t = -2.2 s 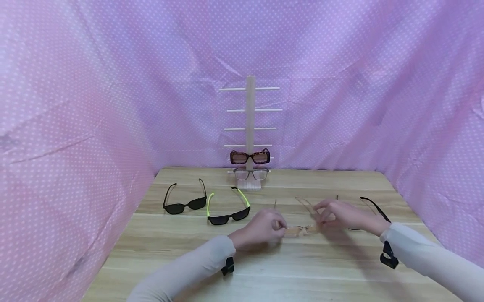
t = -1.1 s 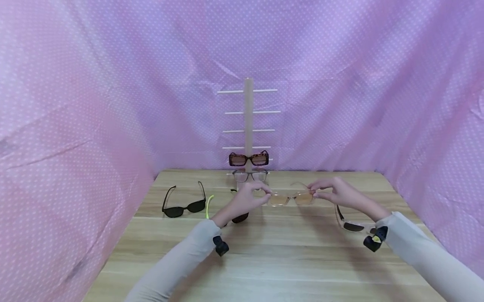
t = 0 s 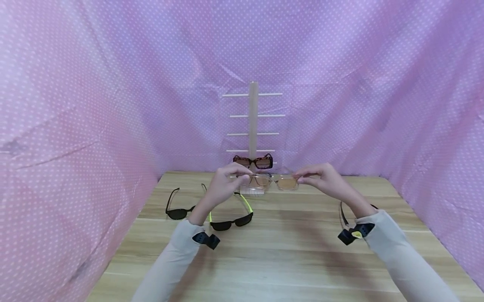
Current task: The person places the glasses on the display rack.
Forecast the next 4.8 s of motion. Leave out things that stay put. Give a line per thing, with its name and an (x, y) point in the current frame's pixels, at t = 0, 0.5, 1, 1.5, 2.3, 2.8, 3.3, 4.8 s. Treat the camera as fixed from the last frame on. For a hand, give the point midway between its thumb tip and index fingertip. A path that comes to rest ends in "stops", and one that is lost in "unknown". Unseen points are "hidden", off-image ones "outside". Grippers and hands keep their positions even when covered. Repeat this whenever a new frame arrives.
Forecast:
orange-tinted rimless glasses: (274, 180) (264, 172) (256, 166) (254, 162) (253, 158) (253, 155) stops
left hand: (249, 177) (239, 169) (233, 161) (231, 157) (232, 152) (232, 148) stops
right hand: (296, 179) (286, 170) (280, 163) (276, 157) (273, 153) (271, 150) (272, 147) (272, 146)

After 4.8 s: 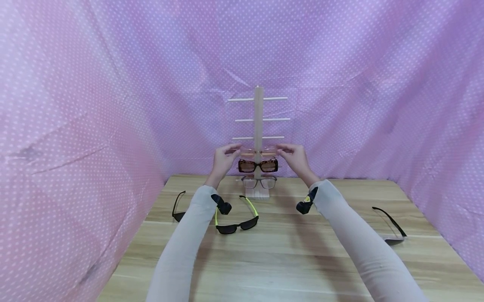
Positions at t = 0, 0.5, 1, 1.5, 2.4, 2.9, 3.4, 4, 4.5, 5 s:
clear-framed sunglasses with blue lenses: (380, 237) (380, 237) (380, 237) (380, 237) (380, 237) (380, 237) (380, 237) (376, 233) (367, 229) (361, 226)
left hand: (238, 148) (238, 148) (235, 150) (231, 156) (282, 189) (312, 206) (331, 219) (346, 228) (350, 230) (345, 228)
right hand: (277, 149) (277, 150) (279, 151) (284, 157) (344, 186) (382, 208) (395, 223) (391, 231) (385, 227) (378, 224)

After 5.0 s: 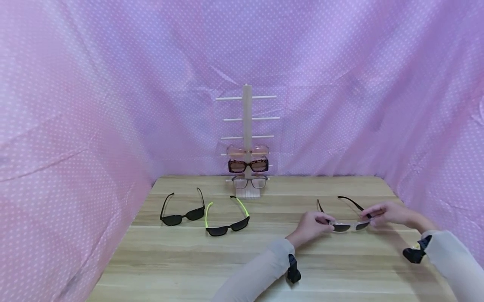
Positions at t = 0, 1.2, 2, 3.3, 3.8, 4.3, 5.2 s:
clear-framed sunglasses with blue lenses: (351, 225) (318, 200) (311, 180) (264, 163) (253, 158) (251, 154) (252, 149)
left hand: (336, 226) (299, 198) (288, 177) (235, 160) (226, 153) (225, 149) (226, 143)
right hand: (367, 221) (338, 198) (333, 178) (290, 154) (278, 149) (276, 147) (275, 143)

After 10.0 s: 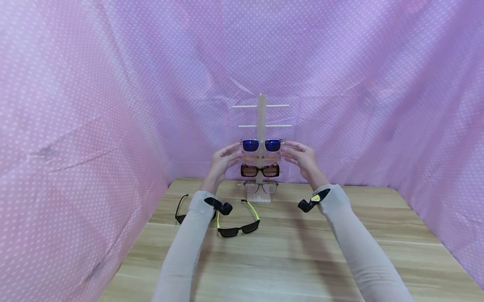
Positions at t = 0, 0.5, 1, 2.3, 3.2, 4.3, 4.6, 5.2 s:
black sunglasses with neon green arms: (239, 229) (239, 229) (239, 229) (239, 229) (241, 227) (247, 230) (249, 228) (255, 216)
left hand: (238, 148) (237, 160) (232, 178) (219, 222) (219, 230) (226, 230) (227, 228) (233, 215)
right hand: (284, 145) (282, 153) (272, 174) (259, 210) (257, 222) (265, 232) (267, 229) (274, 217)

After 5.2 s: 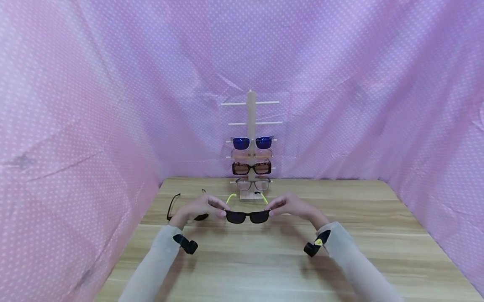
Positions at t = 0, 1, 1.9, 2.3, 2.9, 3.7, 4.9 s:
black sunglasses with neon green arms: (247, 216) (256, 202) (254, 181) (254, 173) (255, 157) (253, 141) (253, 129)
left hand: (225, 215) (231, 202) (226, 180) (226, 172) (225, 154) (223, 136) (226, 124)
right hand: (266, 215) (279, 198) (278, 177) (280, 167) (283, 152) (280, 135) (276, 123)

